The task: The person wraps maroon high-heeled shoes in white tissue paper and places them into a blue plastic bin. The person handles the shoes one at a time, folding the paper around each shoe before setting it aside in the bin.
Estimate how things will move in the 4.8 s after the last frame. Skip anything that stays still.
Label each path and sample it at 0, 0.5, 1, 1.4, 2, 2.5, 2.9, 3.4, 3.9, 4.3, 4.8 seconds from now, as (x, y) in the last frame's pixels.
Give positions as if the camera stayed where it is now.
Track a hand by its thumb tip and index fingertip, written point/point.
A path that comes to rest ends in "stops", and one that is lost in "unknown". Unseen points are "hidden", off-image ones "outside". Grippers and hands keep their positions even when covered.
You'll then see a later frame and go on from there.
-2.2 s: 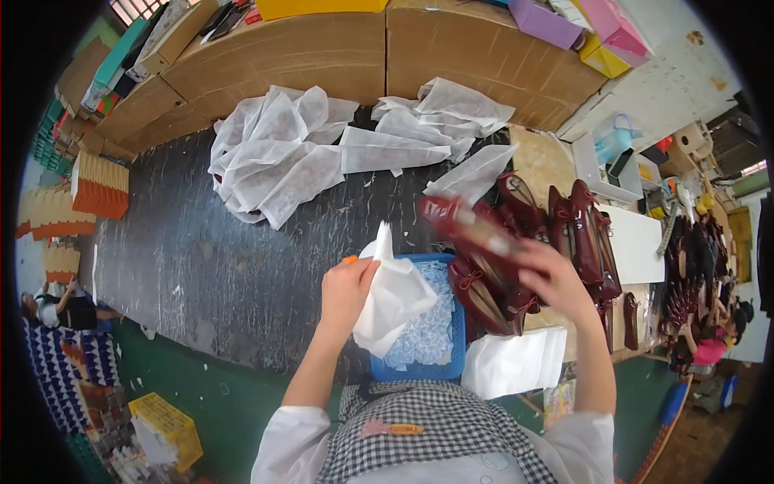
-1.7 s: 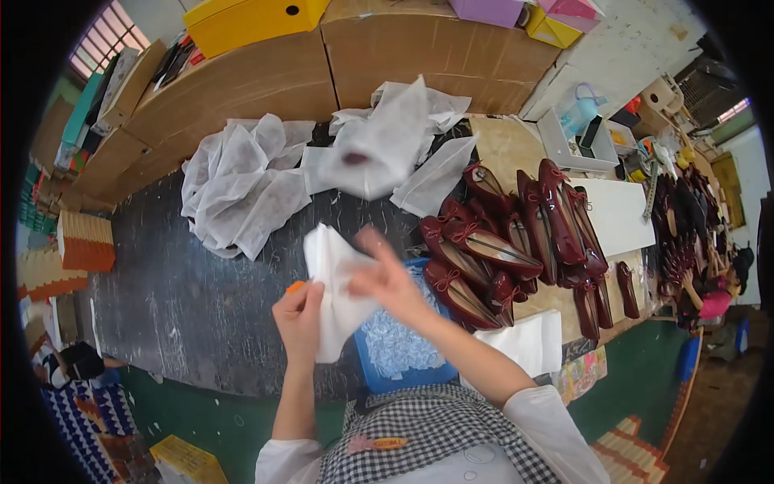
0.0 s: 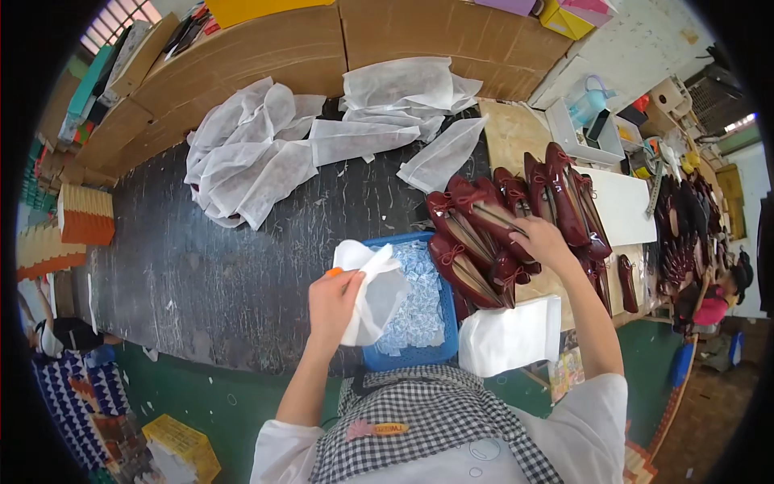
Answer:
bunch of white tissue bags: (369, 290) (361, 264) (401, 292) (365, 290) (354, 332) (413, 328) (413, 359) (453, 347) (412, 341) (418, 356) (421, 330)
maroon shoe: (490, 215) (396, 134) (417, 102) stops
maroon shoe: (565, 194) (565, 194) (557, 187) (457, 303) (252, 118) hidden hidden hidden hidden hidden hidden
maroon shoe: hidden hidden hidden (537, 209) (537, 209) (531, 300) (341, 246) hidden hidden hidden hidden
maroon shoe: hidden hidden hidden (582, 210) (582, 210) (582, 210) (582, 210) (590, 213) (412, 309) (289, 142) hidden
maroon shoe: (463, 271) (463, 271) (463, 271) (463, 271) (463, 271) (463, 271) (463, 271) (463, 271) (463, 271) (463, 271) (497, 341)
left hand: (356, 276)/(354, 273) (343, 272)/(344, 274) (382, 271)/(379, 265) (362, 271)/(359, 269) (321, 330)/(326, 337) (413, 319)/(406, 314) (378, 395)/(384, 400) (425, 341)/(420, 339) (425, 368)/(424, 362) (371, 363)/(378, 369) (452, 318)/(449, 315)
right hand: (514, 245)/(514, 230) (379, 259)/(370, 248) (559, 226)/(564, 216) (504, 336)/(494, 310) (406, 319)/(405, 313) (558, 313)/(547, 293) (391, 361)/(375, 350) (588, 235)/(593, 216) (442, 342)/(426, 310) (501, 287)/(503, 277) (548, 347)/(534, 326)

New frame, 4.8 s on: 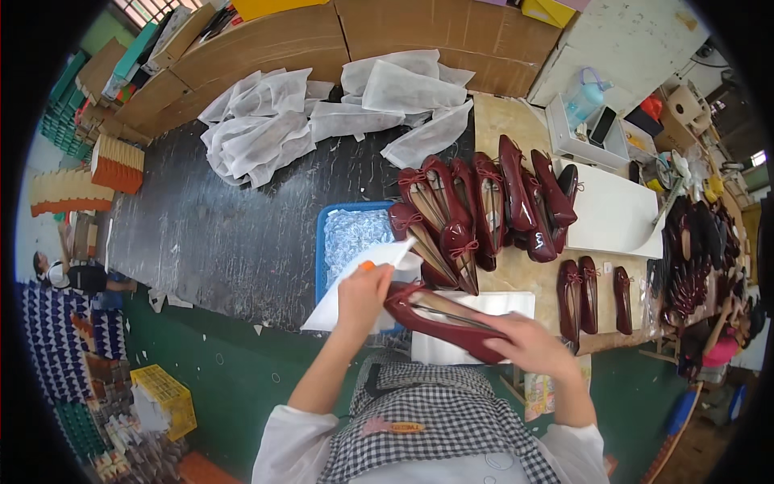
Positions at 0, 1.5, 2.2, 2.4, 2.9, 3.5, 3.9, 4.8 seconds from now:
bunch of white tissue bags: (357, 281) (388, 267) (400, 290) (404, 301) (400, 259) (385, 301) (384, 271) (414, 281)
maroon shoe: hidden (403, 109) (418, 117) (418, 117) (418, 117) (418, 117) (418, 117) hidden
maroon shoe: (489, 203) (489, 203) (489, 203) (489, 203) (460, 321) hidden hidden hidden
maroon shoe: (420, 244) (420, 244) (420, 244) (420, 244) (420, 244) (420, 244) (455, 277) (484, 93)
left hand: (389, 276)/(389, 274) (343, 277)/(344, 275) (408, 289)/(409, 293) (379, 278)/(385, 286) (398, 271)/(395, 267) (362, 282)/(360, 283) (379, 264)/(374, 259) (405, 266)/(402, 264)
right hand: (492, 334)/(481, 307) (370, 277)/(366, 267) (424, 302)/(428, 299) (459, 287)/(463, 279) (499, 346)/(490, 311) (455, 293)/(457, 287) (481, 318)/(483, 302) (561, 208)/(570, 200)

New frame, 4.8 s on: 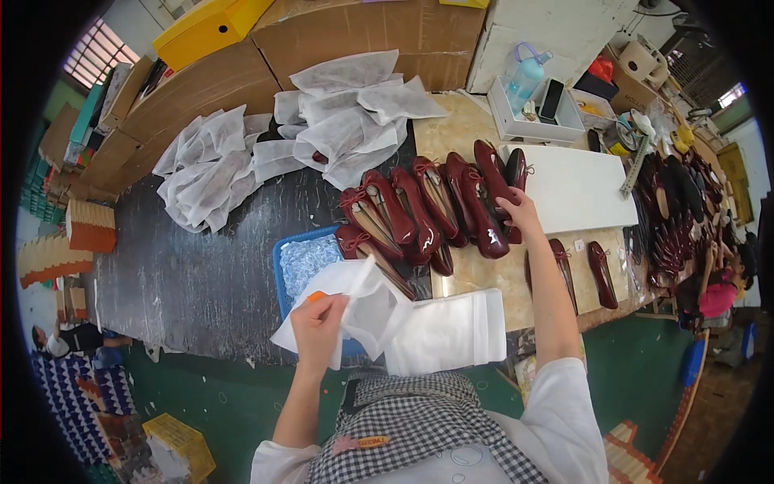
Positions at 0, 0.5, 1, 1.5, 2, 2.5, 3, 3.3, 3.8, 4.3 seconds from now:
bunch of white tissue bags: (357, 309) (324, 287) (268, 303) (289, 299) (353, 301) (343, 284) (256, 306) (318, 315) (330, 295) (311, 306)
maroon shoe: (496, 181) (372, 314) (295, 224) hidden hidden hidden hidden hidden hidden hidden
maroon shoe: hidden (475, 211) (475, 211) (475, 211) (473, 206) (412, 322) (317, 126) (334, 110) hidden hidden
maroon shoe: hidden (502, 193) (502, 193) (502, 193) (502, 193) (502, 193) (502, 193) (502, 193) (413, 279) (323, 108)
left hand: (344, 296)/(343, 294) (349, 308)/(346, 300) (303, 321)/(302, 319) (289, 289)/(300, 299) (339, 297)/(342, 303) (345, 299)/(342, 296) (275, 307)/(285, 317) (306, 293)/(312, 311) (336, 285)/(333, 284) (309, 310)/(317, 321)
right hand: (510, 197)/(519, 186) (391, 322)/(382, 297) (333, 250)/(324, 237) (433, 257)/(436, 254) (468, 263)/(472, 246) (456, 340)/(433, 308) (305, 267)/(304, 263) (420, 268)/(420, 262) (466, 301)/(462, 283) (337, 312)/(334, 306)

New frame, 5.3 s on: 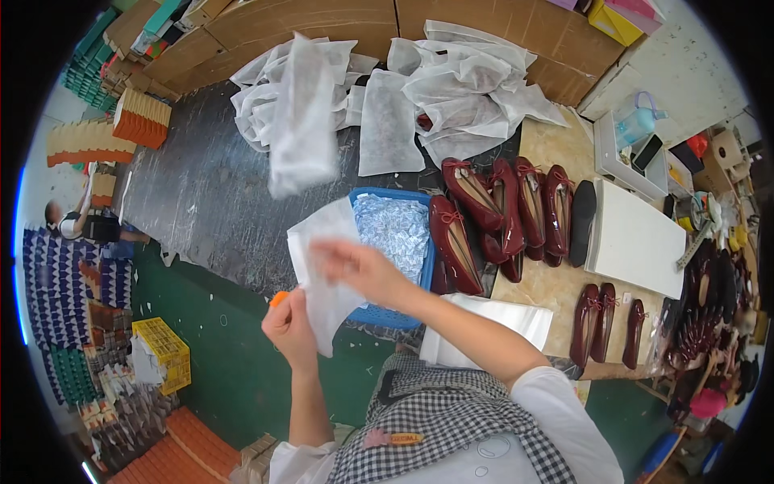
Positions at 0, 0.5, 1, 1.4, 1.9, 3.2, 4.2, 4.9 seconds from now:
bunch of white tissue bags: (324, 269) (337, 267) (307, 264) (338, 281) (345, 269) hidden hidden hidden
bunch of white tissue bags: hidden hidden hidden hidden (478, 334) (481, 335) (481, 334) (432, 298)
maroon shoe: (302, 119) (303, 80) hidden hidden hidden hidden hidden hidden
maroon shoe: (472, 194) (469, 192) (292, 125) (274, 84) hidden hidden hidden hidden
maroon shoe: (453, 244) (453, 244) (453, 244) (442, 237) (387, 284) (322, 82) hidden hidden
left hand: (312, 293)/(319, 296) (345, 269)/(344, 267) (303, 275)/(303, 267) (315, 261)/(319, 269) (353, 255)/(352, 252) (436, 335)/(436, 322) (498, 326)/(491, 334) (396, 298)/(386, 313)
right hand: (334, 272)/(331, 266) (476, 218)/(478, 204) (315, 234)/(312, 212) (441, 278)/(451, 257) (403, 325)/(422, 288) (464, 314)/(460, 301) (546, 343)/(541, 336) (500, 276)/(499, 265)

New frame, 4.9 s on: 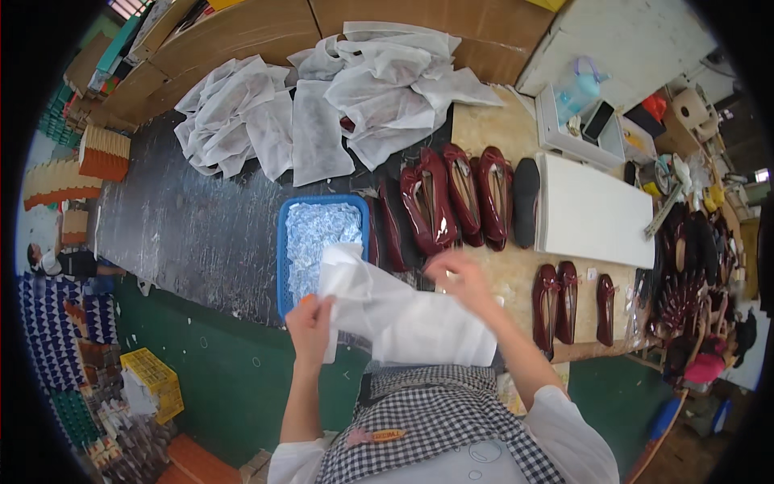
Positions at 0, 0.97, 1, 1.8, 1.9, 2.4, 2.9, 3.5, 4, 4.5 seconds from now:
bunch of white tissue bags: (357, 296) (280, 289) (291, 287) (329, 245) (291, 263) (353, 260) (274, 258) (356, 273) (295, 260) (339, 277)
maroon shoe: (495, 196) (213, 82) (220, 79) (220, 79) hidden hidden hidden hidden hidden hidden
maroon shoe: hidden (419, 196) (419, 196) (342, 221) (280, 135) (250, 69) hidden hidden hidden hidden
maroon shoe: hidden hidden hidden (434, 189) (434, 189) (444, 186) (270, 179) (248, 72) hidden hidden
maroon shoe: hidden hidden hidden (444, 243) (444, 243) (444, 243) (444, 243) (453, 219) (290, 180) (245, 70)
left hand: (326, 299)/(318, 315) (274, 279)/(287, 286) (284, 276)/(296, 284) (345, 275)/(340, 282) (293, 278)/(294, 286) (345, 258)/(336, 270) (280, 275)/(282, 286) (340, 258)/(329, 273) (295, 282)/(298, 294) (320, 266)/(315, 279)
right hand: (435, 268)/(433, 257) (301, 275)/(301, 270) (317, 275)/(319, 273) (370, 259)/(364, 231) (312, 250)/(307, 218) (456, 219)/(460, 200) (313, 227)/(310, 197) (458, 258)/(470, 231) (325, 264)/(318, 243) (428, 239)/(437, 226)

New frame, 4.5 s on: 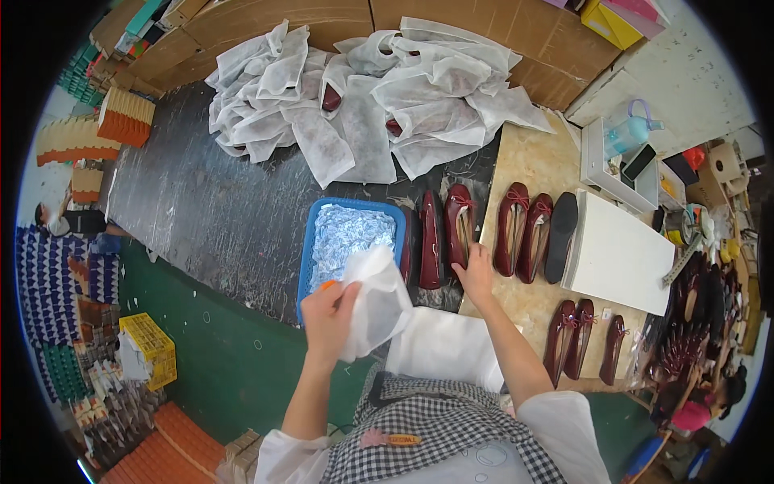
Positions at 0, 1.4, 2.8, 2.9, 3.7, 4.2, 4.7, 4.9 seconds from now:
bunch of white tissue bags: (373, 302) (351, 297) (351, 311) (356, 307) (314, 312) (346, 297) (385, 297) (389, 306)
single white tissue bag: hidden hidden hidden hidden hidden (424, 260) (399, 151) (399, 151)
maroon shoe: (431, 240) (458, 281) hidden hidden hidden hidden hidden hidden
maroon shoe: (409, 246) (409, 246) (416, 261) (434, 263) (313, 215) (269, 102) stops
maroon shoe: (512, 229) (512, 229) (512, 229) (512, 229) (512, 229) (510, 220) (467, 260) (467, 260)
left hand: (352, 287)/(345, 297) (350, 282)/(339, 296) (333, 306)/(324, 324) (338, 304)/(329, 322) (304, 320)/(307, 331) (338, 292)/(336, 304) (397, 299)/(393, 314) (365, 296)/(366, 309)
right hand: (456, 258)/(466, 247) (498, 295)/(479, 280) (442, 283)/(451, 262) (447, 284)/(462, 260) (323, 288)/(320, 252) (490, 254)/(502, 235) (418, 313)/(418, 305) (449, 291)/(451, 280)

